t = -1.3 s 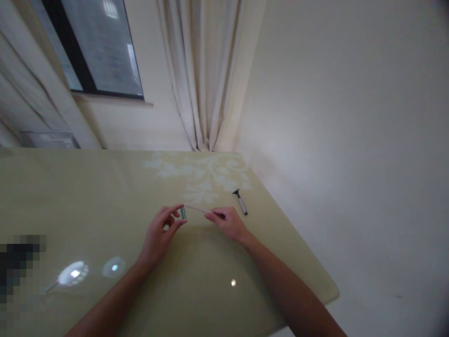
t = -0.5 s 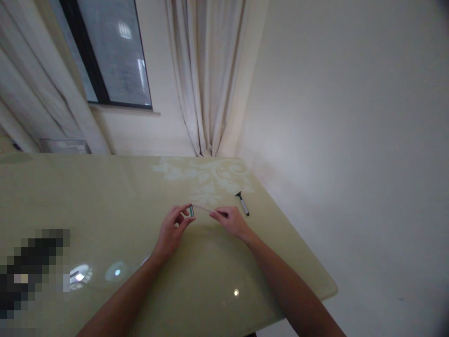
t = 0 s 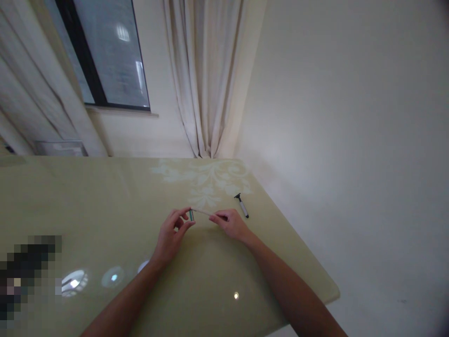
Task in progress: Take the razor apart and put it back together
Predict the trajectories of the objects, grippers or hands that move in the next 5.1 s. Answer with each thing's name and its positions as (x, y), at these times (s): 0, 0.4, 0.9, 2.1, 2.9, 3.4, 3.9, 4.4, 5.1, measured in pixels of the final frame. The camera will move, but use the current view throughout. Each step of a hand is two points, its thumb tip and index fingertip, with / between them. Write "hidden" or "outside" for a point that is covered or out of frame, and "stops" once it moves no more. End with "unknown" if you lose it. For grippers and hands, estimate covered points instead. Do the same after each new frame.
right hand: (209, 217)/(217, 227) (208, 218)/(218, 227) (209, 217)/(215, 227) (207, 221)/(214, 229) (207, 220)/(216, 230) (207, 220)/(213, 231) (206, 221)/(208, 231) (206, 221)/(210, 234) (206, 220)/(212, 234)

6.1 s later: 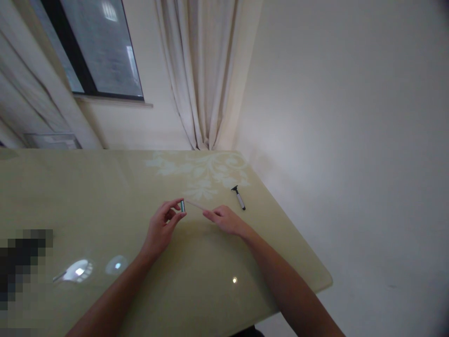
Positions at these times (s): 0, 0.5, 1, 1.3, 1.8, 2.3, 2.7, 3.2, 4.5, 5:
white toothbrush with dark bristles: (203, 209) (199, 212) (201, 210) (200, 213) (206, 207) (205, 209) (203, 212) (202, 213) (252, 194) (253, 197)
razor cartridge with green strip: (182, 206) (183, 207) (183, 206) (184, 208) (185, 206) (186, 207) (185, 208) (184, 205) (227, 196) (226, 198)
left hand: (184, 211)/(184, 201) (185, 211)/(184, 200) (186, 211)/(185, 200) (185, 211)/(185, 200) (187, 211)/(187, 201) (188, 212)/(187, 202) (187, 211)/(187, 201) (186, 210)/(185, 200) (229, 201)/(226, 194) (230, 203)/(226, 195)
right hand: (201, 213)/(218, 224) (201, 213)/(218, 224) (202, 215)/(215, 226) (202, 215)/(214, 226) (205, 212)/(215, 224) (205, 214)/(213, 224) (205, 215)/(213, 224) (205, 215)/(211, 223) (254, 195)/(251, 197) (253, 199)/(252, 199)

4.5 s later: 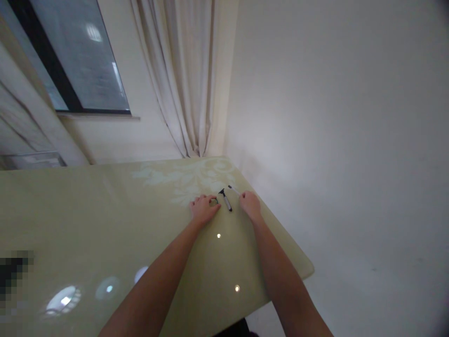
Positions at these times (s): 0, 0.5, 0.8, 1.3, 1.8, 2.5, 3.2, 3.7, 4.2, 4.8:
silver and black razor handle: (227, 201) (227, 201) (227, 201) (227, 201) (227, 201) (227, 201) (225, 197) (224, 198) (221, 200) (156, 211)
razor cartridge with green strip: (215, 200) (215, 202) (215, 205) (215, 205) (215, 205) (215, 205) (215, 205) (201, 204) (148, 215) (135, 220)
razor cartridge with green strip: (221, 191) (221, 191) (221, 191) (221, 191) (221, 191) (221, 191) (221, 192) (221, 190) (214, 190) (153, 202)
left hand: (219, 205)/(215, 199) (219, 207)/(215, 199) (217, 212)/(214, 205) (186, 240)/(189, 247) (188, 251)/(183, 265) (192, 248)/(177, 262) (204, 223)/(205, 210) (203, 209)/(204, 204) (146, 217)/(147, 212) (139, 222)/(139, 217)
right hand: (243, 196)/(241, 199) (242, 201)/(241, 200) (233, 192)/(234, 193) (178, 236)/(177, 234) (178, 247)/(177, 246) (221, 210)/(213, 203) (222, 200)/(220, 193) (225, 202)/(223, 198) (223, 202)/(218, 198) (158, 215)/(155, 211)

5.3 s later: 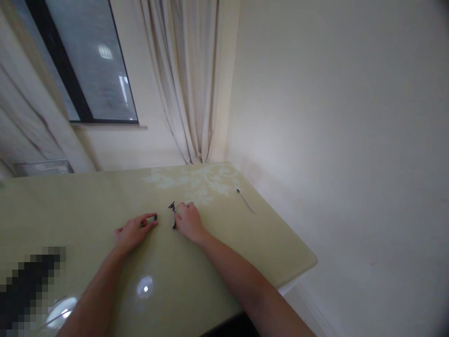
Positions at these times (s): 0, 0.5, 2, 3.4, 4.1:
white toothbrush with dark bristles: (246, 200) (245, 199) (197, 207) stops
silver and black razor handle: (175, 215) (174, 217) (198, 211) (212, 210) (212, 211)
razor cartridge with green strip: (171, 204) (171, 204) (204, 192) (202, 201) (204, 200)
left hand: (156, 220)/(155, 216) (156, 215)/(154, 217) (199, 223)/(193, 228) (204, 211)/(207, 199) (204, 211)/(207, 202)
right hand: (180, 214)/(180, 207) (244, 198)/(241, 199) (201, 201)/(199, 208) (209, 203)/(207, 217) (209, 205)/(211, 219)

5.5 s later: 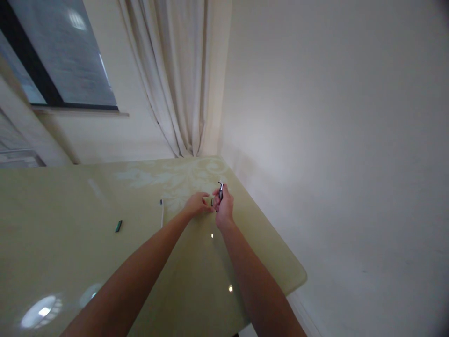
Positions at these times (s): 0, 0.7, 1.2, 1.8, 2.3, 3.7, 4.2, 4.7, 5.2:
silver and black razor handle: (221, 194) (196, 206) (189, 205) (190, 208) (185, 221) (179, 204) (175, 209) stops
razor cartridge with green strip: (119, 226) (120, 224) (158, 205) (170, 211) (167, 213) (159, 204) (161, 206) (162, 207) (161, 210)
right hand: (225, 182)/(214, 193) (202, 191)/(192, 209) (180, 207)/(177, 208) (178, 211)/(177, 213) (179, 221)/(175, 213) (184, 203)/(174, 213) (178, 210)/(171, 221) (176, 211)/(171, 223) (175, 212)/(179, 226)

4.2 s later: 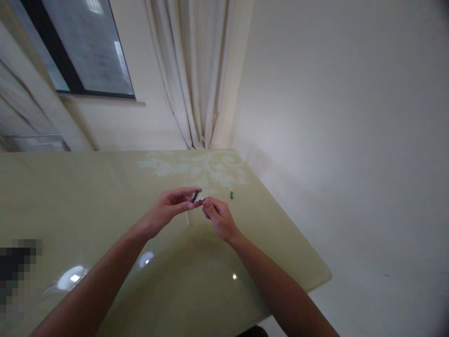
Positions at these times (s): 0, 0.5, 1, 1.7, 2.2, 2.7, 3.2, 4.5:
silver and black razor handle: (203, 200) (203, 202) (204, 203) (203, 203) (204, 203) (208, 201) (245, 188) (244, 198)
razor cartridge with green strip: (194, 197) (195, 198) (195, 200) (194, 201) (196, 200) (195, 198) (238, 183) (238, 187)
left hand: (197, 204)/(201, 191) (196, 205)/(201, 191) (197, 207)/(202, 194) (197, 208)/(199, 196) (197, 207)/(199, 195) (193, 204)/(196, 191) (182, 220)/(191, 217) (189, 224)/(203, 221)
right hand: (204, 201)/(196, 211) (203, 202)/(196, 213) (203, 203)/(204, 216) (202, 204)/(204, 219) (202, 203)/(203, 217) (202, 203)/(204, 198) (240, 187)/(239, 190) (217, 186)/(210, 198)

